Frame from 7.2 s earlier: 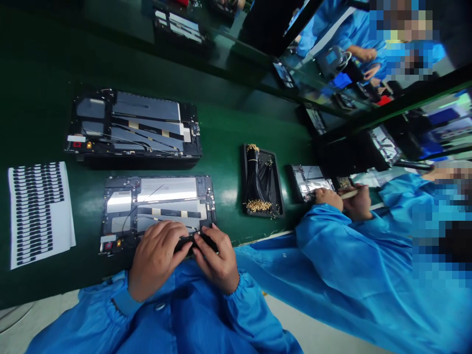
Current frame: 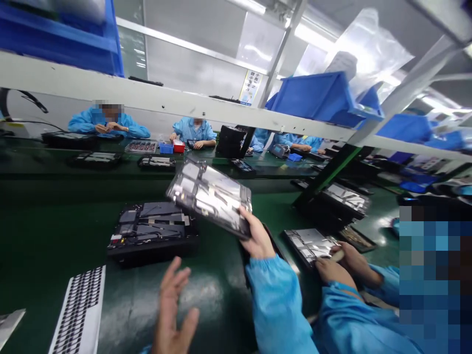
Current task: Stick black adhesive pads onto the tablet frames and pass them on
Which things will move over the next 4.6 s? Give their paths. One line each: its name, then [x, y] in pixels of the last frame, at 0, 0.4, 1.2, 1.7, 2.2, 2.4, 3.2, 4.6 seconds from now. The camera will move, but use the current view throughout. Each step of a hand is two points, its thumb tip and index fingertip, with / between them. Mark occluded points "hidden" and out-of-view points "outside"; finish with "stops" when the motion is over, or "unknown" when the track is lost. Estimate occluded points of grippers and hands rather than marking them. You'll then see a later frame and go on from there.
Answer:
black tablet frame with silver panels: [211, 197] [176, 316] [161, 316] [161, 316] [171, 305] [173, 301] stops
left hand: [185, 310]/[177, 278] [128, 348]/[120, 316] outside/[91, 332] outside/[91, 327] outside/[163, 353] outside/[162, 353] outside outside
right hand: [235, 206]/[233, 207] [212, 299]/[217, 275] outside [150, 316]/[149, 326] outside [201, 347]/[193, 348] outside outside

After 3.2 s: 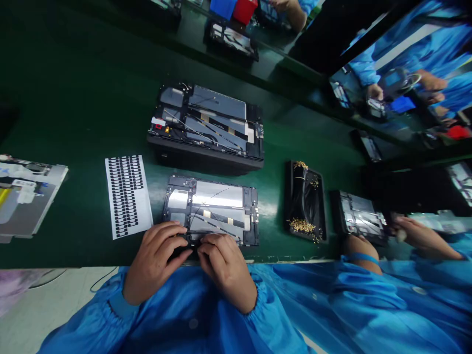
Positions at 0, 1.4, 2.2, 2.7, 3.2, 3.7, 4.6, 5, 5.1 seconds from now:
left hand: [186, 249]/[188, 244] [192, 247]/[195, 246] [195, 245]/[198, 246] [194, 245]/[198, 246] [115, 231]/[121, 217] [120, 233]/[122, 204] [177, 249]/[185, 238] [234, 249]/[233, 250] [234, 249]/[233, 250]
right hand: [202, 251]/[196, 251] [202, 246]/[200, 248] [210, 249]/[206, 249] [209, 248]/[204, 247] [196, 262]/[189, 248] [126, 229]/[130, 229] [255, 251]/[251, 251] [241, 246]/[237, 245] [241, 246]/[236, 245]

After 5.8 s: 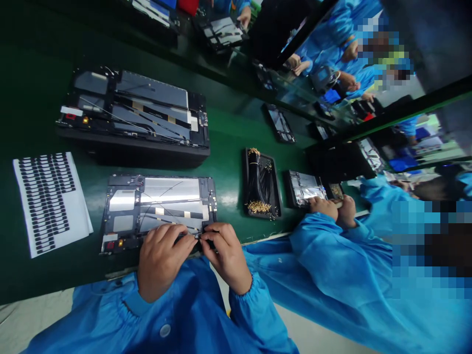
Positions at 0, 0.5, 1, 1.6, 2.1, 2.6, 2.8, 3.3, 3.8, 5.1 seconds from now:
black tablet frame with silver panels: [160, 212] [160, 214] [161, 213] [145, 160] [130, 109] [128, 111] stops
stack of black tablet frames: [136, 120] [136, 120] [136, 120] [136, 120] [136, 120] [129, 129] stops
left hand: [193, 240]/[192, 241] [190, 244]/[189, 240] [147, 249]/[131, 218] [79, 211]/outside [75, 133]/[8, 76] unknown
right hand: [203, 240]/[200, 238] [203, 247]/[197, 235] [198, 249]/[202, 228] [206, 209]/[226, 182] [185, 155]/[202, 127] [190, 155]/[209, 128] [196, 154]/[210, 126] stops

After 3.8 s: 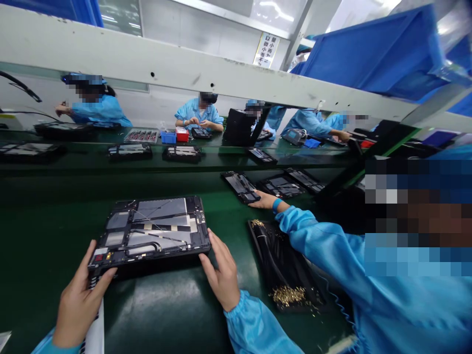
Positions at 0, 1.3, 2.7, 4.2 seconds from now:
stack of black tablet frames: [152, 250] [153, 250] [154, 249] [163, 248]
left hand: [114, 265]/[90, 241] [114, 265]/[91, 242] [112, 265]/[92, 242] [127, 278]/[120, 254]
right hand: [205, 254]/[210, 234] [205, 254]/[210, 234] [205, 255]/[210, 235] [199, 263]/[200, 243]

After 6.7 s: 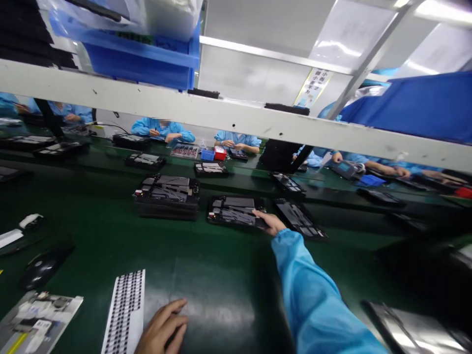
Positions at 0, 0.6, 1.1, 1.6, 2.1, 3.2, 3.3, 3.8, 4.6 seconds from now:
black tablet frame with silver panels: [237, 212] outside [217, 350] [210, 350] [210, 350] [212, 337] stops
left hand: [185, 328]/[190, 321] outside/[165, 348] outside/[163, 350] outside/[132, 331] outside/[132, 330] outside outside outside outside
right hand: [254, 210]/[253, 213] outside/[261, 353] outside/[267, 340] outside [123, 353]/[129, 340] outside outside outside outside

